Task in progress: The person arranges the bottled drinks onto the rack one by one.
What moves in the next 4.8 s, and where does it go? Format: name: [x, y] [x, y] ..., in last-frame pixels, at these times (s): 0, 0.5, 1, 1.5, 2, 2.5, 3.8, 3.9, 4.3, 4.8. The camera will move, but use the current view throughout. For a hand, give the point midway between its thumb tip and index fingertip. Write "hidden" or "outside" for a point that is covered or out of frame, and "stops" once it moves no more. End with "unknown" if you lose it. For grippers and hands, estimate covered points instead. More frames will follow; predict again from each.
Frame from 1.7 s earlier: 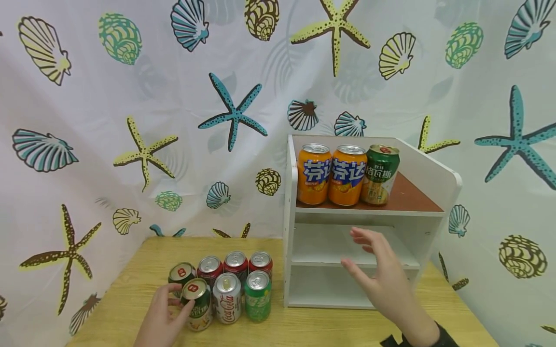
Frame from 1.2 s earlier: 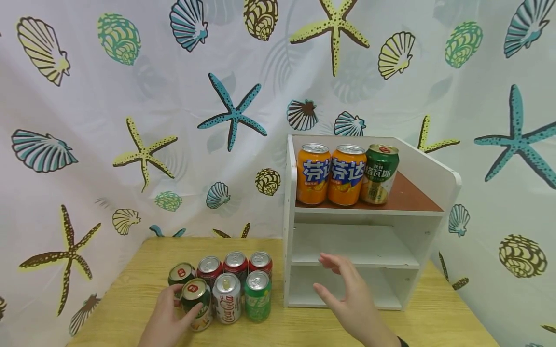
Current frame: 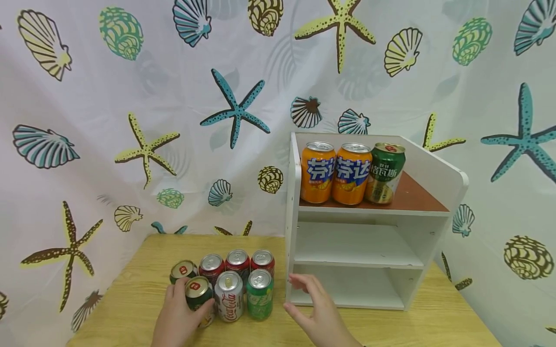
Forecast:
green and white kvass can: [201, 302] [200, 303] [196, 305] [211, 310] [239, 313] [261, 315] [277, 315] [279, 314] [292, 304] [318, 282]
left hand: [207, 284] [207, 285] [204, 284] [223, 290] [251, 293] [271, 294] [286, 296] [284, 295] [271, 293] [256, 298]
right hand: [287, 284] [287, 286] [292, 286] [294, 288] [286, 297] [278, 303] [275, 307] [276, 307] [290, 295] [313, 275]

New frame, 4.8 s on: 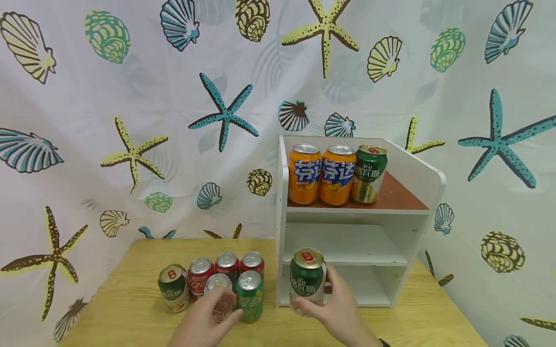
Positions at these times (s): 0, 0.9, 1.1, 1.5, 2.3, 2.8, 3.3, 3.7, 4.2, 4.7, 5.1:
green and white kvass can: [307, 280] [362, 241] [372, 234] [392, 219] [409, 194] [405, 184] [401, 179] stops
left hand: [245, 299] [221, 309] [218, 311] [215, 312] [214, 313] [214, 314] [213, 316] stops
right hand: [302, 275] [354, 238] [365, 232] [385, 215] [401, 193] [398, 184] [393, 180] [394, 178] [393, 178] [397, 181] [396, 183]

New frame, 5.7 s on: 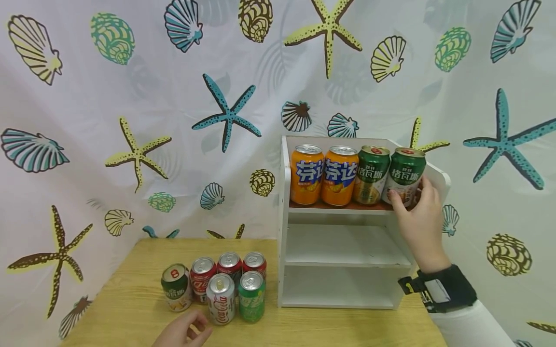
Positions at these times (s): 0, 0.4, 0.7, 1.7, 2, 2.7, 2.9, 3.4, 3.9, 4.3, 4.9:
left hand: [218, 319] [217, 320] [217, 320] [201, 303] [189, 296] [174, 277] [176, 274] [185, 275] [185, 274] [182, 277] [187, 272]
right hand: [402, 182] [404, 182] [403, 182] [383, 221] [364, 245] [310, 302] [303, 309] [296, 316] [297, 316] [303, 308] [313, 285]

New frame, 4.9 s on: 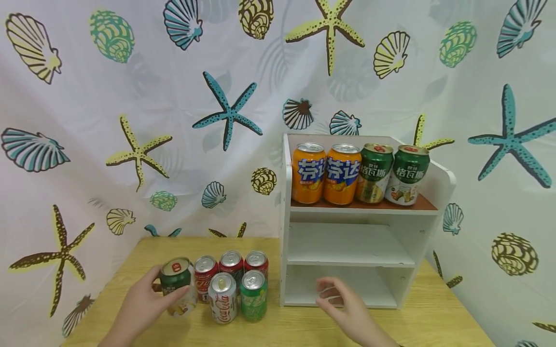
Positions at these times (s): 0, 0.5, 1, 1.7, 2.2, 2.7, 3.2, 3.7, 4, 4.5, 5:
green and white kvass can: [179, 287] [205, 287] [231, 287] [269, 290] [281, 297] [286, 292] [306, 259] [311, 245] [310, 239] [309, 238] [307, 236]
left hand: [189, 271] [215, 268] [242, 265] [279, 275] [288, 282] [288, 277] [275, 280] [268, 287] [265, 290] [264, 294] [264, 296]
right hand: [315, 284] [310, 274] [301, 272] [282, 287] [280, 291] [286, 283] [304, 256] [311, 241] [310, 237] [310, 234] [308, 233]

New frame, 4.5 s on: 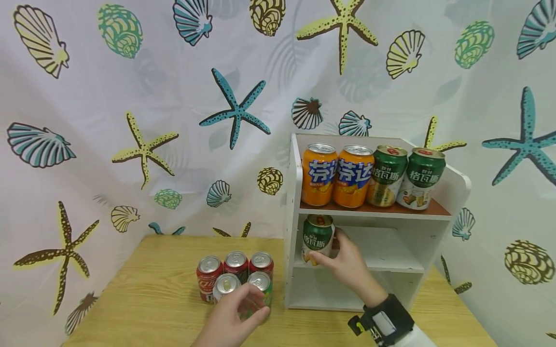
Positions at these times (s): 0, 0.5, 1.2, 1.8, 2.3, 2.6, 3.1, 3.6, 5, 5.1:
left hand: [271, 297] [271, 299] [272, 300] [271, 302] [267, 302] [256, 296] [233, 283] [229, 283] [237, 282] [236, 283]
right hand: [318, 236] [316, 235] [315, 233] [314, 233] [314, 232] [318, 235] [333, 250] [329, 276] [286, 322] [286, 323]

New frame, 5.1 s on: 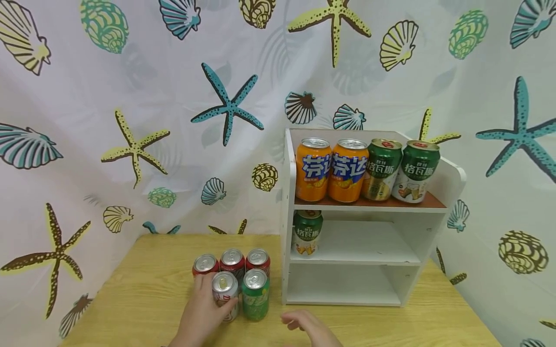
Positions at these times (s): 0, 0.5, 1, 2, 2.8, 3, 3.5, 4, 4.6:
silver Coca-Cola can: [226, 296] [222, 300] [223, 310] [272, 332] [290, 337] [290, 336] [293, 333] [298, 328] [315, 301]
left hand: [233, 281] [230, 282] [231, 289] [276, 307] [293, 313] [293, 312] [296, 310] [295, 309] [286, 311]
right hand: [283, 320] [287, 316] [309, 293] [290, 314] [286, 322] [286, 321] [286, 316] [291, 314] [307, 285]

